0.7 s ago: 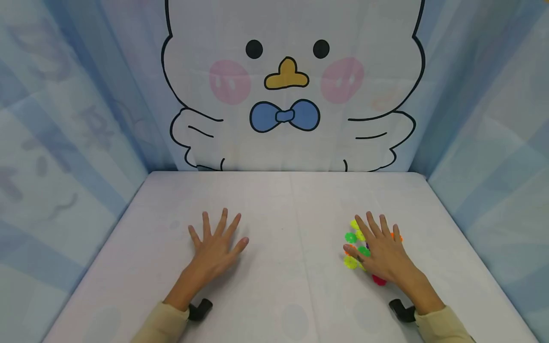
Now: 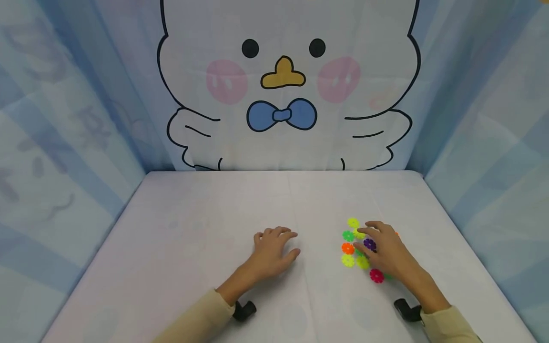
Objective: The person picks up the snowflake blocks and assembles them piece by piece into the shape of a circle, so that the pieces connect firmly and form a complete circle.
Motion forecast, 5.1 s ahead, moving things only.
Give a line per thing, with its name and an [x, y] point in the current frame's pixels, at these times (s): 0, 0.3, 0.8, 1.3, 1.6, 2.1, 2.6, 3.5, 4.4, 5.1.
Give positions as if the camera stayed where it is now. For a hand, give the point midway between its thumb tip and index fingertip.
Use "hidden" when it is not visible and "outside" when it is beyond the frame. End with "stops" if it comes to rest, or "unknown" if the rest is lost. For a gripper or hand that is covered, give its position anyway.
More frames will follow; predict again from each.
yellow snowflake block: [348, 260] [348, 260] [348, 260] [343, 260] [338, 260] [334, 259] [321, 253] [278, 221] stops
orange snowflake block: [347, 249] [347, 249] [347, 249] [347, 249] [347, 247] [347, 247] [341, 247] [292, 223] [287, 220] [289, 220]
left hand: [299, 241] [326, 251] [345, 259] [341, 258] [337, 260] [335, 259] [322, 251] [281, 221] stops
right hand: [357, 238] [357, 246] [352, 248] [350, 248] [350, 249] [351, 248] [346, 248] [296, 222] [290, 218] [291, 218]

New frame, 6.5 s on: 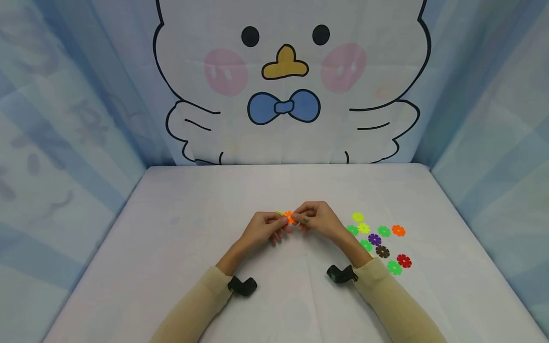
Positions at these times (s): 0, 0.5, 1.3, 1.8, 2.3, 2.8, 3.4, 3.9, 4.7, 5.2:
yellow snowflake block: [358, 218] [357, 218] [357, 217] [358, 217] [334, 210] [304, 217] [297, 219] stops
right hand: [294, 216] [323, 205] [358, 216] [359, 214] [337, 209] [307, 216] [300, 218] stops

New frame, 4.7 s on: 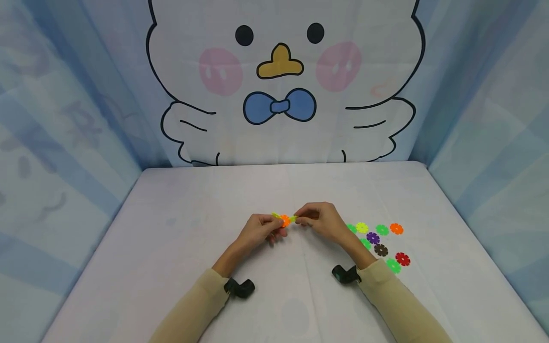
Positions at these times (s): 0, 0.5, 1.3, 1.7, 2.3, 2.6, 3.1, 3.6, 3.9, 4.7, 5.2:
orange snowflake block: [396, 229] [396, 229] [396, 229] [396, 229] [396, 229] [396, 229] [395, 229] [392, 227] [367, 223] [307, 224] [299, 220]
right hand: [297, 219] [295, 220] [294, 222] [294, 220] [332, 213] [371, 213] [395, 229] [394, 225] [369, 219] [309, 220] [301, 216]

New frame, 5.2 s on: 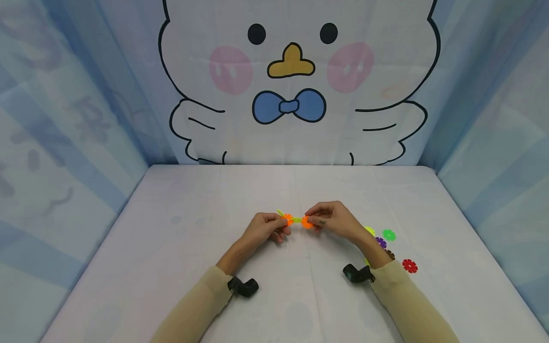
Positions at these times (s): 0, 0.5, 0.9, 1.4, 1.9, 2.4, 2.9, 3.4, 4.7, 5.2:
orange snowflake block: [307, 222] [306, 220] [305, 221] [305, 221] [306, 222] [305, 223] [302, 225] [301, 228] [295, 227] [296, 228]
right hand: [307, 217] [307, 217] [308, 217] [308, 217] [307, 217] [307, 219] [305, 221] [304, 224] [325, 221] [370, 220]

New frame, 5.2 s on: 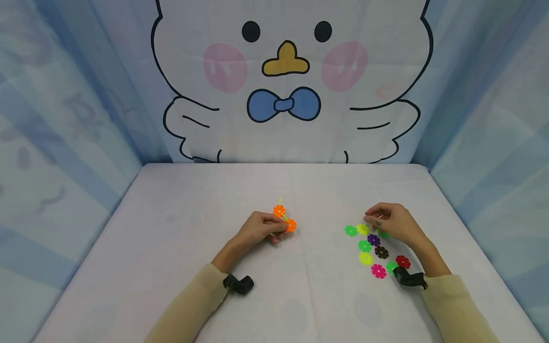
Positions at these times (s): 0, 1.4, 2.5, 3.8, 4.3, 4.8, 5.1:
green snowflake block: [383, 234] [360, 224] [304, 223] [298, 222] stops
right hand: [365, 217] [361, 221] [307, 225] [301, 224] stops

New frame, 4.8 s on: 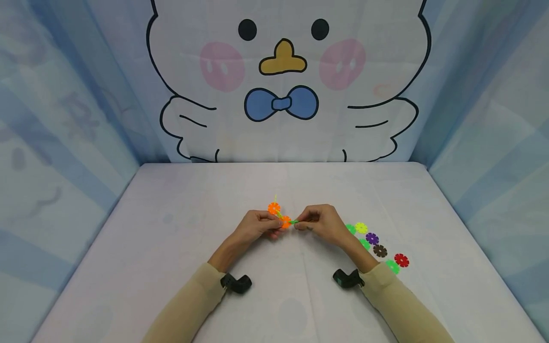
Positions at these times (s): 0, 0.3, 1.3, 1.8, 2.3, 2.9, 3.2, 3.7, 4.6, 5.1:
yellow snowflake block: [361, 228] [361, 228] [361, 228] [362, 227] [361, 226] [324, 217] [311, 221] [305, 223] stops
right hand: [297, 225] [297, 224] [345, 216] [361, 227] [363, 224] [326, 215] [313, 218] [308, 219] stops

